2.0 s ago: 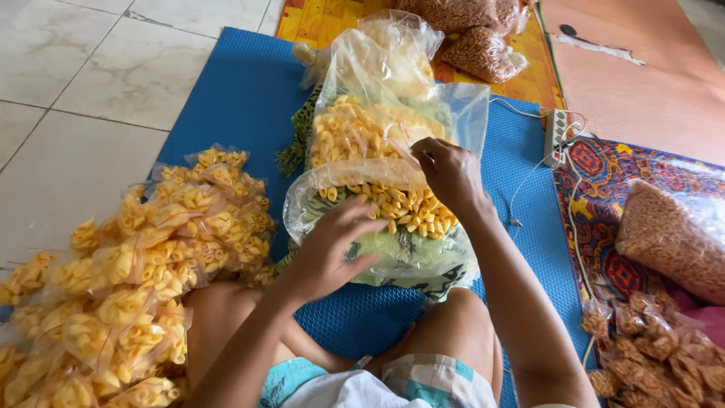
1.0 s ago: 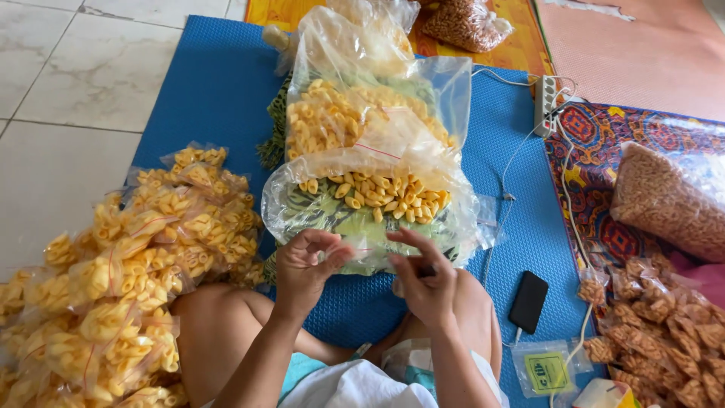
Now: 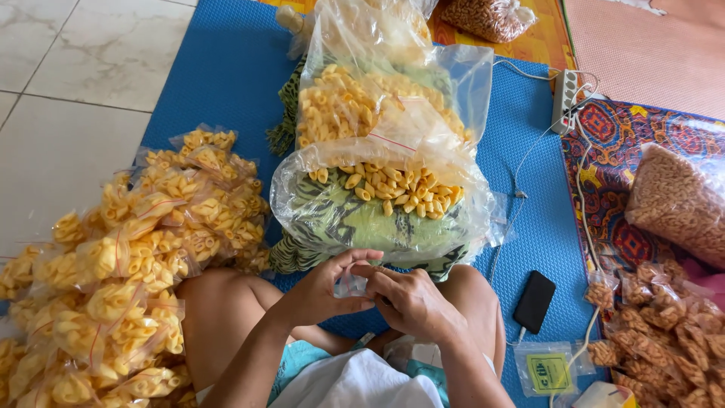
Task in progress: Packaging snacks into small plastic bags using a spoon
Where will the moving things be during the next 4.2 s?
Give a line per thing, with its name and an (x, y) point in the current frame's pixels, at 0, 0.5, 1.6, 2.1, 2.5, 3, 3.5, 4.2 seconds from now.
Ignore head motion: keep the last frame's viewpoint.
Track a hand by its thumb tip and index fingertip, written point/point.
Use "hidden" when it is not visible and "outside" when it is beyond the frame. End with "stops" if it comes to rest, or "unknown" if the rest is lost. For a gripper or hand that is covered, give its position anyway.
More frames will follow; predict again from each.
metal spoon: (430, 266) (438, 259) (451, 223) (402, 212) (441, 240) (423, 224) (428, 217) (415, 224)
small clear zip bag: (351, 284) (347, 266) (374, 211) (380, 203) (360, 200) (357, 209) (373, 203) (350, 200)
left hand: (368, 307)/(380, 257) (371, 277)/(367, 257) (387, 220)/(383, 183) (399, 215)/(392, 177) (379, 211)/(369, 175) (378, 219)/(367, 184) (389, 216)/(379, 180) (372, 208)/(358, 176)
right hand: (375, 298)/(375, 296) (490, 236)/(462, 222) (510, 230)/(482, 238) (407, 241)/(404, 233) (501, 236)/(476, 238) (466, 220)/(443, 227) (485, 207)/(459, 218) (480, 210)/(452, 221)

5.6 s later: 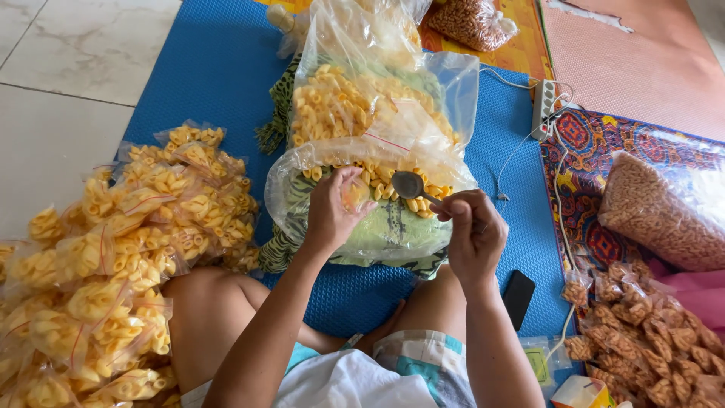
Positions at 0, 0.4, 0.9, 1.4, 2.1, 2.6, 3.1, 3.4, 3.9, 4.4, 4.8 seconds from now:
metal spoon: (425, 195) (415, 209) (413, 209) (405, 197) (387, 204) (405, 211) (416, 204) (401, 198) (407, 198) (394, 205) (408, 202)
small clear zip bag: (355, 194) (349, 194) (346, 196) (358, 192) (349, 194) (332, 195) (339, 196) (353, 192) (337, 186) (323, 187) (330, 189)
left hand: (373, 203)/(358, 169) (367, 199)/(354, 168) (363, 204)/(354, 177) (373, 203)/(360, 171) (369, 204)/(356, 171) (352, 198)/(340, 170) (356, 205)/(346, 174) (370, 204)/(357, 171) (352, 192)/(338, 164) (345, 196)/(327, 166) (351, 199)/(335, 166)
right hand: (455, 201)/(441, 207) (459, 205)/(435, 212) (473, 208)/(450, 211) (464, 202)/(436, 208) (427, 240)/(404, 235) (455, 210)/(430, 215) (486, 203)/(459, 207) (452, 189)/(432, 201) (469, 206)/(443, 211) (432, 197)/(413, 205) (467, 204)/(443, 208)

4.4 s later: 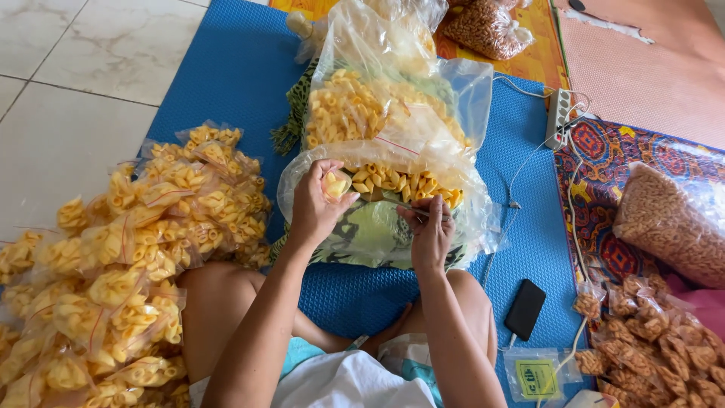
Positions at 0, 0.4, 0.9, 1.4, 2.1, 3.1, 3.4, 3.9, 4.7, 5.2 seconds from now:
metal spoon: (404, 205) (418, 202) (406, 196) (392, 203) (419, 294) (454, 264) hidden hidden hidden hidden
small clear zip bag: (335, 185) (342, 187) (370, 190) (371, 194) (376, 262) (330, 239) (98, 303) hidden hidden hidden
small clear zip bag: hidden hidden hidden hidden (413, 131) (413, 131) (413, 131) (413, 131) (366, 288) (373, 279)
left hand: (357, 194)/(340, 165) (362, 198)/(348, 165) (388, 203)/(378, 169) (394, 214)/(387, 174) (394, 286)/(400, 206) (312, 231)/(311, 226) (79, 270)/(82, 255) (84, 307)/(76, 296) (374, 290)/(371, 265) (381, 289)/(380, 254)
right hand: (443, 198)/(423, 206) (477, 205)/(453, 209) (428, 184)/(417, 191) (401, 195)/(397, 207) (393, 260)/(388, 253) (431, 247)/(431, 239) (525, 239)/(528, 232) (414, 175)/(430, 140) (401, 288)/(395, 282) (386, 297)/(383, 286)

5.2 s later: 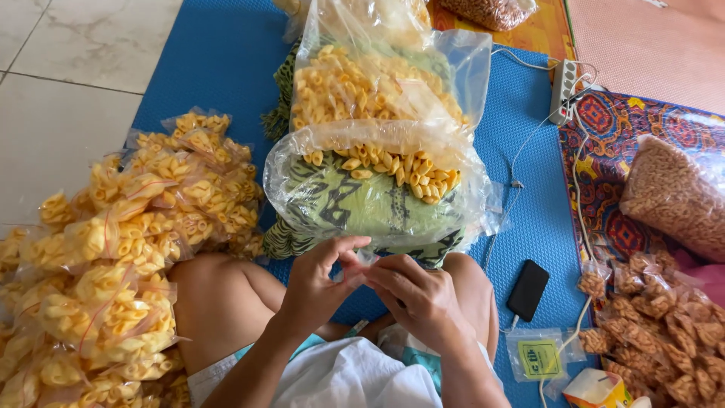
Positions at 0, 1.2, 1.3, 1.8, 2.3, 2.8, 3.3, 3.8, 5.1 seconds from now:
metal spoon: hidden (401, 190) (398, 190) (386, 182) (397, 236) (412, 221) (413, 186) (428, 201) (419, 184)
small clear zip bag: (362, 267) (328, 277) (325, 278) (323, 255) (337, 235) (344, 239) (333, 244) (345, 231) (342, 239)
left hand: (369, 278)/(367, 242) (353, 291)/(341, 254) (352, 290)/(339, 252) (353, 263)/(330, 226) (361, 244)/(339, 201) (372, 248)/(350, 206) (364, 244)/(348, 215) (371, 234)/(349, 189) (369, 246)/(349, 199)
right hand: (373, 286)/(369, 274) (451, 191)/(440, 192) (444, 189)/(433, 192) (436, 182)/(415, 190) (486, 217)/(458, 232) (459, 271)/(442, 253) (459, 193)/(436, 197) (503, 213)/(474, 217) (461, 191)/(441, 194)

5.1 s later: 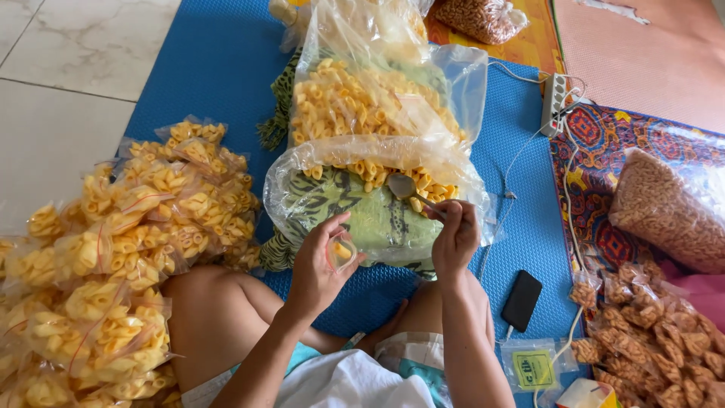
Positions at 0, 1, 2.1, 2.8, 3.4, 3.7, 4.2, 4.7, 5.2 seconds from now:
metal spoon: (418, 197) (387, 240) (436, 217) (415, 215) (429, 202) (410, 209) (414, 213) (394, 210) (395, 203)
small clear zip bag: (341, 252) (342, 238) (344, 247) (369, 211) (353, 210) (350, 202) (345, 199) (360, 193) (329, 190)
left hand: (369, 259)/(350, 213) (367, 247)/(342, 198) (372, 251)/(350, 207) (393, 220)/(371, 168) (382, 214)/(360, 170) (376, 200)/(356, 164) (371, 202)/(349, 173) (381, 205)/(361, 174) (360, 194)/(331, 170)
right hand: (460, 206)/(439, 207) (445, 262)/(425, 257) (476, 218)/(456, 220) (446, 259)/(434, 250) (454, 225)/(441, 220) (440, 232)/(426, 226) (474, 227)/(457, 225) (391, 256)/(398, 242) (417, 216)/(405, 217)

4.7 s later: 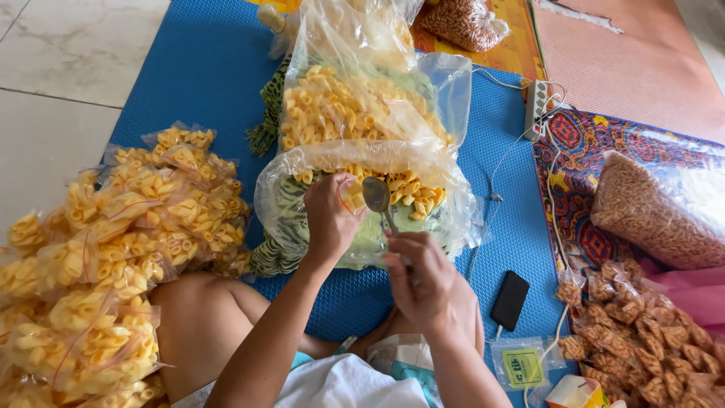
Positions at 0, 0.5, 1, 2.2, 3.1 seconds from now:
metal spoon: (386, 213) (386, 206) (396, 210) (395, 240) (449, 240)
small clear zip bag: (351, 196) (320, 194) (330, 197) (360, 227) (355, 274)
left hand: (372, 208)/(352, 177) (352, 197)/(322, 173) (356, 205)/(331, 178) (387, 244)/(381, 201) (380, 285)/(397, 222)
right hand: (384, 258)/(390, 245) (408, 218)/(396, 219) (445, 223)/(430, 222) (425, 287)/(431, 265) (469, 264)/(459, 253)

